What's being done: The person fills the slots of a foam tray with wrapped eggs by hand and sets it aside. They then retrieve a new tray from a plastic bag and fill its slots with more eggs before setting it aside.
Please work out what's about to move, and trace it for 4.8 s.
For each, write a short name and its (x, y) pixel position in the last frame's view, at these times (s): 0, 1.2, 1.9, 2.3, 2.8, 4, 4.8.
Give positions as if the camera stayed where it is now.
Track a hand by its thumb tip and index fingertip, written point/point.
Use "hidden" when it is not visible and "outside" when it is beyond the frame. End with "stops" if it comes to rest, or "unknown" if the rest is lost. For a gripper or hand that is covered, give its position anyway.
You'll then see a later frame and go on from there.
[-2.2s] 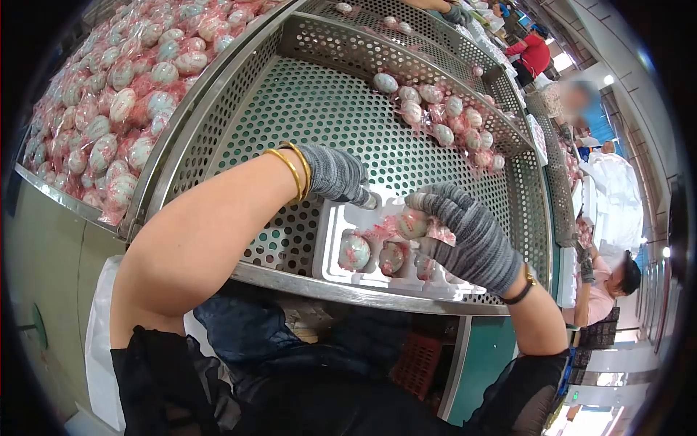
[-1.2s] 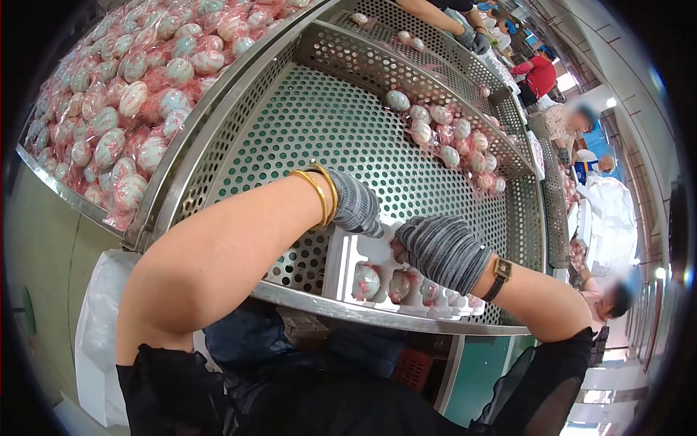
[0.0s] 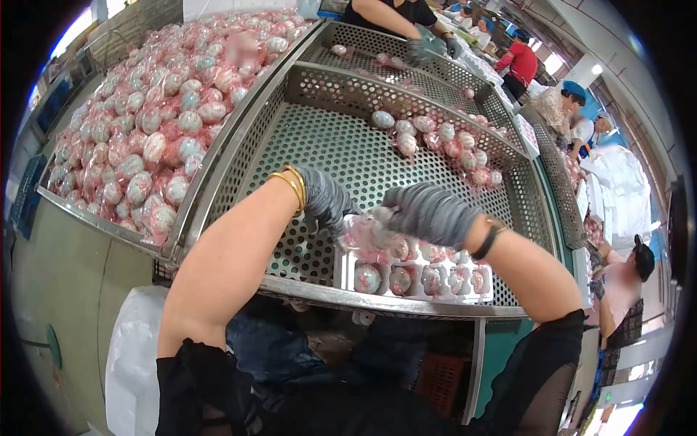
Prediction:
white foam egg tray: (414, 265) (408, 261) (405, 249) (414, 257) (549, 227) hidden hidden
egg in red-printed wrap: (401, 249) (401, 249) (382, 240) (399, 246) (577, 210) hidden hidden
egg in red-printed wrap: (365, 232) (361, 244) (347, 235) (361, 238) (566, 179) hidden hidden
left hand: (335, 247)/(350, 230) (343, 253)/(346, 237) (344, 229)/(354, 216) (370, 242)/(382, 217) (555, 250)/(553, 184) (200, 377)/(201, 369) (142, 400)/(136, 402)
right hand: (379, 220)/(390, 215) (411, 247)/(419, 208) (479, 266)/(475, 273) (486, 270)/(476, 259) (611, 304)/(608, 280) (465, 285)/(462, 258) (417, 264)/(409, 241)

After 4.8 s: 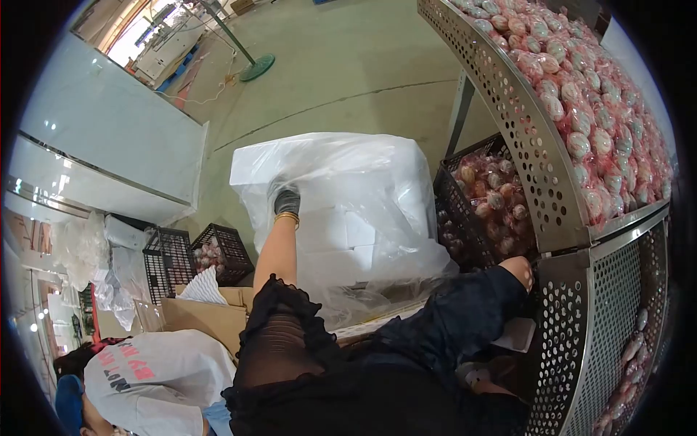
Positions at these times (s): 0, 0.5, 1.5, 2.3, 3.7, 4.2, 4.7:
white foam egg tray: hidden (343, 165) (593, 276) hidden (580, 429) (585, 429) (589, 424)
left hand: (295, 182)/(287, 175) (331, 168)/(325, 160) (533, 296)/(532, 285) (641, 344)/(633, 331) (591, 375)/(599, 360) (590, 392)/(593, 369) (591, 393)/(591, 368)
right hand: (593, 424)/(605, 410) (595, 424)/(605, 412) (596, 434)/(604, 425) unknown

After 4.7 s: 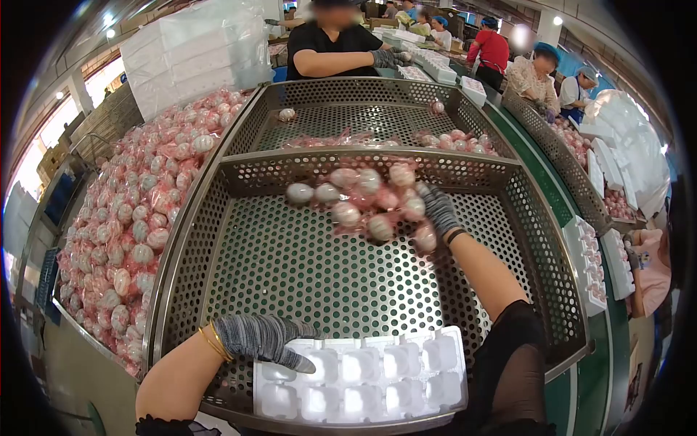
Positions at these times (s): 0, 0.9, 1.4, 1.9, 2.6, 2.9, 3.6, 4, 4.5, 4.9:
white foam egg tray: (362, 376) (326, 394) (326, 394) (318, 393) (317, 392) (314, 393) (313, 396) (311, 398) (309, 397) (296, 397)
egg in red-printed wrap: (425, 237) (353, 326) (353, 354) (407, 372) (414, 363) stops
egg in red-printed wrap: hidden hidden hidden (397, 305) (397, 305) (406, 299) (382, 369) (367, 382) (362, 379) (363, 374)
egg in red-printed wrap: (380, 227) (349, 249) stops
left hand: (311, 373)/(313, 339) (332, 345)/(358, 299) (345, 360)/(356, 317) (341, 386)/(336, 336) (341, 384)/(338, 336) (333, 391)/(338, 335) (334, 390)/(340, 332) (335, 390)/(340, 332) (331, 389)/(336, 334) (299, 406)/(330, 339)
right hand: (417, 189)/(416, 186) (369, 358)/(369, 276) (380, 372)/(369, 321) (425, 383)/(405, 362) (410, 374)/(413, 361) (417, 308)/(407, 281) (378, 383)/(387, 340) (381, 388)/(360, 356) (376, 372)/(371, 363) (377, 370)/(371, 357)

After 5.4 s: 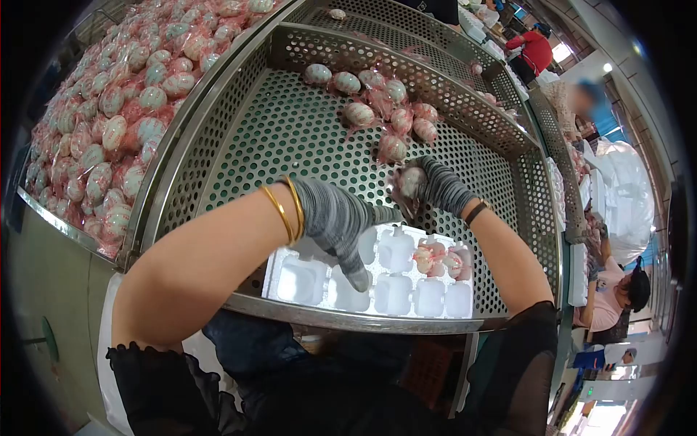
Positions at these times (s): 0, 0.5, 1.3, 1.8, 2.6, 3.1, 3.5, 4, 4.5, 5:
white foam egg tray: (372, 272) (370, 272) (370, 276) (372, 274) (367, 274) (369, 275) (368, 275) (380, 261) (398, 249) (395, 263)
egg in red-printed wrap: (411, 181) (398, 248) (390, 256) (425, 239) stops
egg in red-printed wrap: (392, 148) (392, 148) (392, 148) (386, 146) (364, 247) (354, 244) (348, 246) (384, 234) stops
egg in red-printed wrap: (358, 113) (358, 113) (358, 113) (358, 113) (358, 113) (358, 113) (358, 113) (355, 112) (398, 124) (347, 224)
left hand: (351, 284)/(379, 215) (349, 280)/(360, 213) (343, 275)/(365, 216) (343, 276)/(356, 210) (329, 266)/(344, 222) (302, 254)/(307, 204) (300, 252)/(302, 206) (326, 231)/(305, 209) (332, 213)/(331, 191) (311, 228)/(315, 209)
right hand: (412, 172)/(409, 167) (414, 262)/(407, 230) (397, 251)/(384, 245) (386, 158)/(388, 133) (370, 252)/(359, 231) (364, 250)/(355, 234) (351, 250)/(348, 247) (353, 111)/(360, 96) (390, 145)/(402, 107) (351, 238)/(348, 208)

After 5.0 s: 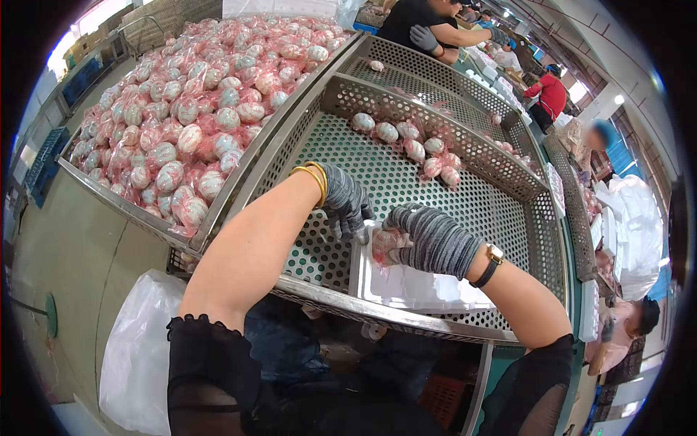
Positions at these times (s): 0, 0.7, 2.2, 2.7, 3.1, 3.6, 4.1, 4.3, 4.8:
egg in red-printed wrap: (450, 175) (450, 175) (514, 227) (498, 286) (497, 300) (489, 299) stops
egg in red-printed wrap: (432, 167) (432, 167) (432, 167) (432, 167) (432, 167) (432, 167) (412, 166) (418, 177) (495, 283)
left hand: (359, 244)/(360, 233) (359, 249)/(358, 238) (386, 268)/(400, 230) (386, 266)/(397, 229) (383, 269)/(397, 229) (383, 268)/(393, 231) (388, 266)/(379, 242) (381, 263)/(379, 237) (380, 253)/(384, 223)
right hand: (393, 250)/(392, 228) (393, 254)/(389, 250) (521, 236)/(511, 215) (498, 291)/(492, 278) (495, 306)/(491, 294) (487, 302)/(485, 295) (412, 180)/(409, 162) (424, 181)/(422, 170) (493, 298)/(492, 272)

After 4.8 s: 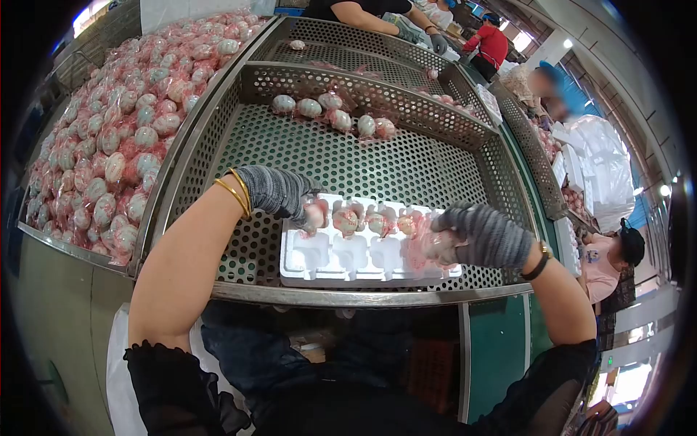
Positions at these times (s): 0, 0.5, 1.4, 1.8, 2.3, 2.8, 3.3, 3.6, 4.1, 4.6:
egg in red-printed wrap: (436, 245) (416, 254) (415, 255) (415, 255) (415, 255) (415, 255) (415, 255) (415, 255) (415, 255) hidden
egg in red-printed wrap: (384, 129) (384, 129) (392, 150) (426, 181) (423, 215) (388, 254) (380, 255) (381, 256) (384, 254) hidden
egg in red-printed wrap: (366, 125) (366, 125) (373, 137) (382, 179) (382, 179) (382, 179) (382, 179) (382, 179) (379, 176) (351, 250)
right hand: (445, 260)/(439, 231) (423, 258)/(420, 244) (392, 162)/(392, 138) (425, 188)/(421, 174) (437, 228)/(422, 192) (401, 251)/(389, 244) (384, 256)/(381, 254) (384, 259)/(379, 254) (372, 179)/(372, 163) (358, 269)/(356, 237)

